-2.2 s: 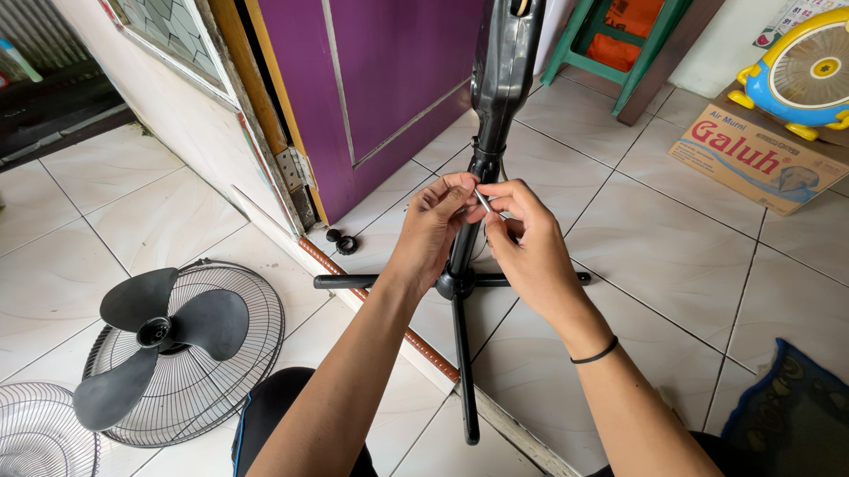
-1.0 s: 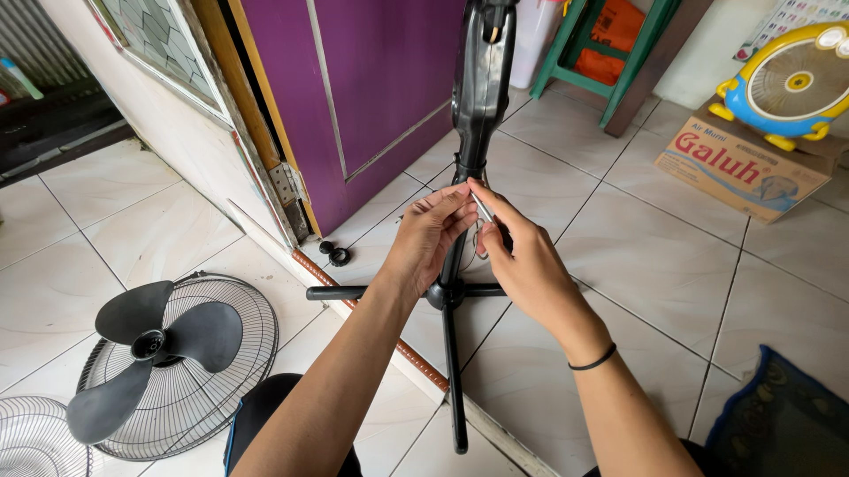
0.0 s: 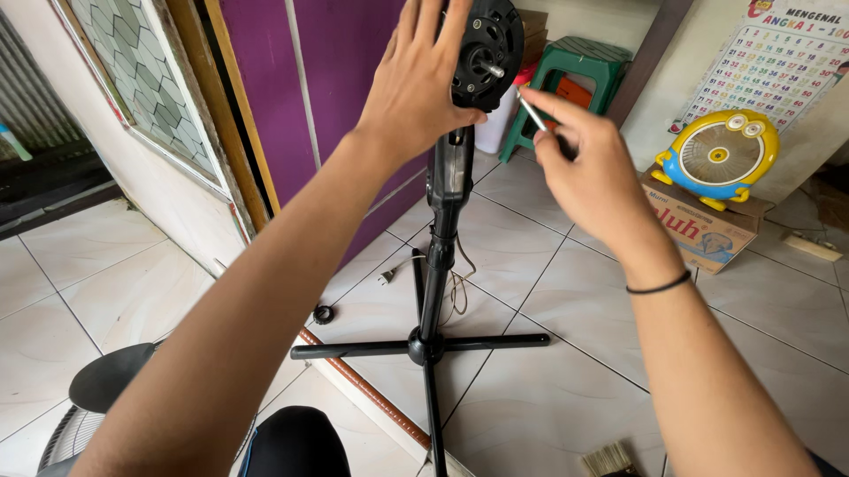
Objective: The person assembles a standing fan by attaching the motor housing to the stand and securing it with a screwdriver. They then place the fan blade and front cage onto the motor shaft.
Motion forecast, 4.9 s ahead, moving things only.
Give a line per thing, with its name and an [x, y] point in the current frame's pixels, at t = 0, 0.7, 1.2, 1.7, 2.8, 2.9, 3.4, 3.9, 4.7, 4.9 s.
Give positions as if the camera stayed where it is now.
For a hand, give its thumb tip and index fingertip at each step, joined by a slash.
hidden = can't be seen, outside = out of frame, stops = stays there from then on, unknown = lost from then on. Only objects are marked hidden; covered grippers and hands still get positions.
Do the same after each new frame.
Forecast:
black-handled screwdriver: [548, 133] [533, 78] [528, 70] [522, 69] [507, 57] [514, 58] [515, 55] [519, 54] [523, 60] [509, 59]
small metal screw: [519, 94] [501, 58] [495, 57] [494, 57] [477, 54] [479, 52] stops
left hand: [478, 115]/outside [459, 112]/outside [462, 112]/outside [461, 109]/outside [461, 113]/outside stops
right hand: [539, 140]/[524, 91] [530, 86]/[503, 50] [531, 85]/[502, 56] [527, 81]/[503, 56] [504, 60]/[521, 35] [509, 71]/[522, 45] [516, 52]/[551, 41] [521, 43]/[554, 40] [521, 61]/[548, 51] [514, 51]/[543, 45]

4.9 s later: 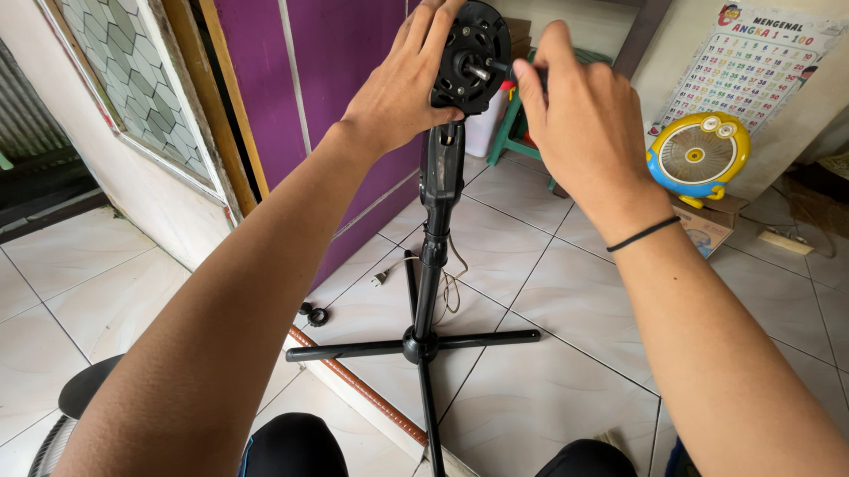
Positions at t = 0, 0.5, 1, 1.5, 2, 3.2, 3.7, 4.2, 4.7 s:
black-handled screwdriver: [511, 69] [528, 68] [528, 65] [529, 63] [526, 63] [521, 69] [525, 75] [527, 74] [505, 69]
left hand: [456, 120]/outside [460, 117]/outside [456, 122]/[486, 8] [454, 121]/[478, 0] [453, 119]/[476, 0] [461, 122]/outside [458, 121]/outside [456, 116]/outside [455, 119]/outside
right hand: [516, 61]/[542, 56] [521, 71]/[545, 58] [522, 72]/[546, 52] [517, 66]/[542, 56] [517, 65]/[544, 48] [520, 61]/[550, 59] [516, 83]/[540, 63] [511, 70]/[531, 77] [517, 88]/[526, 75]

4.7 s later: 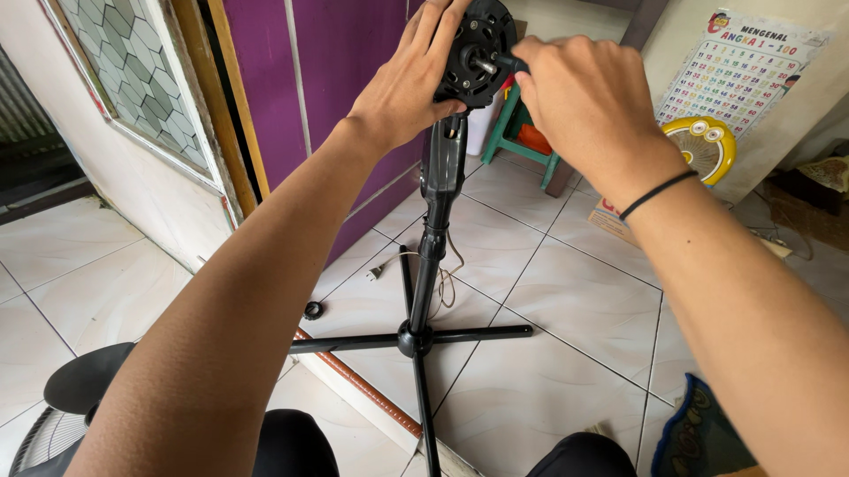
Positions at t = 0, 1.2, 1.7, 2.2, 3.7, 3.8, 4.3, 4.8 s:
black-handled screwdriver: [511, 62] [524, 67] [533, 77] [510, 135] [306, 274] [304, 272] [300, 263] [299, 265]
left hand: [458, 112]/outside [464, 107]/outside [454, 112]/[443, 10] [417, 161]/[385, 83] [261, 290]/[248, 272] [262, 291]/[250, 275] [262, 291]/[256, 282] [264, 293]/[260, 284]
right hand: [523, 82]/[531, 69] [527, 76]/[525, 61] [533, 83]/[533, 70] [508, 145]/[514, 146] [294, 285]/[302, 273] [289, 283]/[298, 275] stops

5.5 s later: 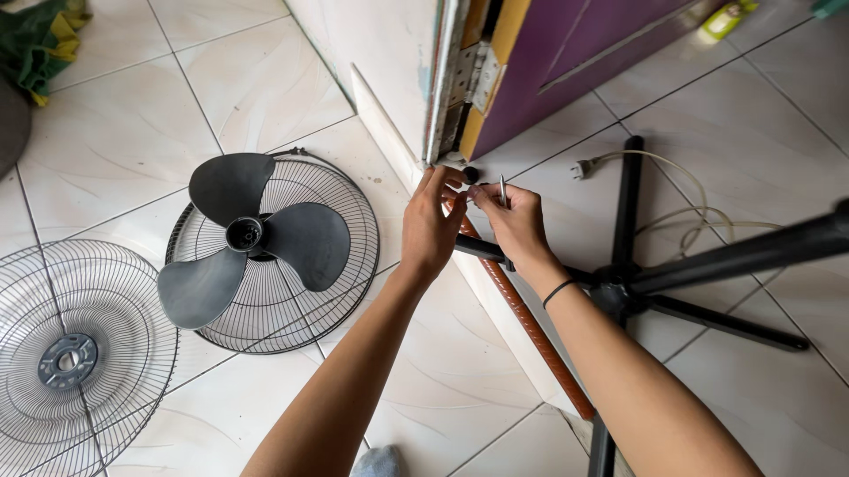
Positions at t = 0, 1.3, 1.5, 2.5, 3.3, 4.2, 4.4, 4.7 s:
black-handled screwdriver: [504, 195] [743, 299] [761, 309] outside hidden hidden hidden hidden
small metal screw: [467, 193] [702, 241] [716, 244] outside outside hidden hidden hidden
left hand: [464, 198]/[460, 181] [686, 223]/[672, 245] [710, 228]/[694, 247] outside outside unknown
right hand: [473, 191]/[473, 203] [737, 325]/[733, 244] [761, 335]/[754, 249] outside unknown

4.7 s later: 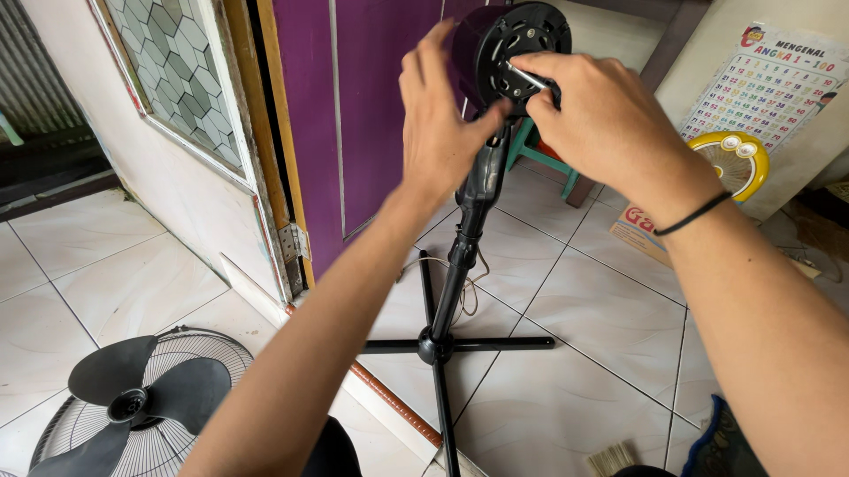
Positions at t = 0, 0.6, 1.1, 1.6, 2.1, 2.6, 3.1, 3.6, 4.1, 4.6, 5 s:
black-handled screwdriver: [535, 82] [537, 72] [538, 77] [541, 76] [550, 76] [518, 57] [538, 74] [533, 72] [546, 65] [547, 73] [537, 75]
left hand: [503, 112]/[452, 32] [502, 126]/[511, 6] [506, 122]/[510, 3] [501, 123]/[506, 6] [504, 125]/[506, 7] [501, 131]/[504, 2] [499, 134]/[510, 3] [496, 131]/[506, 2] stops
right hand: [541, 101]/[523, 66] [546, 89]/[523, 67] [542, 95]/[524, 71] [541, 92]/[526, 68] [544, 98]/[554, 64] [513, 77]/[540, 34] [536, 90]/[553, 59] [528, 79]/[554, 51] [537, 70]/[570, 47] [537, 74]/[565, 54] [532, 79]/[556, 62]

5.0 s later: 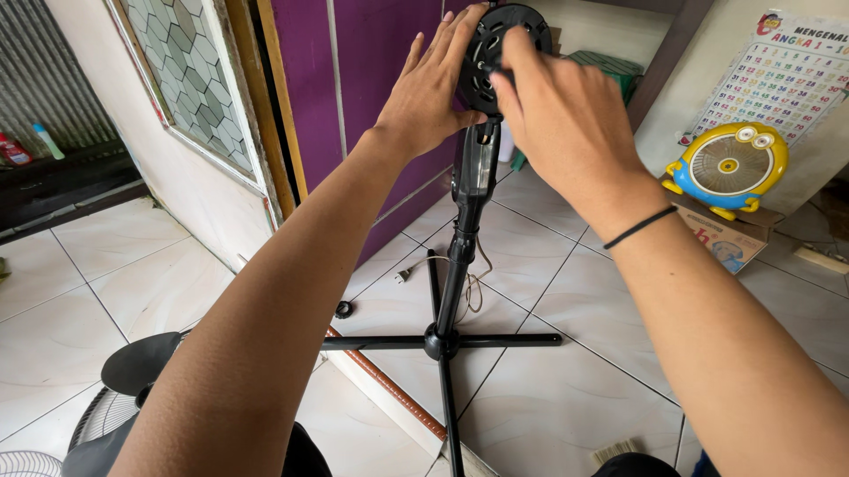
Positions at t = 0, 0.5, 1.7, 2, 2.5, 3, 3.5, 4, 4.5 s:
left hand: [480, 125]/[478, 6] [480, 126]/[480, 6] [481, 124]/[481, 6] [481, 123]/[482, 7] [482, 124]/[482, 6] [485, 124]/[484, 6] [485, 120]/[478, 10] [488, 116]/[481, 8] [496, 113]/[482, 11]
right hand: [496, 78]/[518, 62] [498, 77]/[521, 56] [502, 71]/[528, 66] [498, 71]/[524, 64] [506, 69]/[533, 63] [501, 69]/[530, 66] [495, 89]/[513, 67] [517, 92]/[523, 75] [517, 90]/[520, 50]

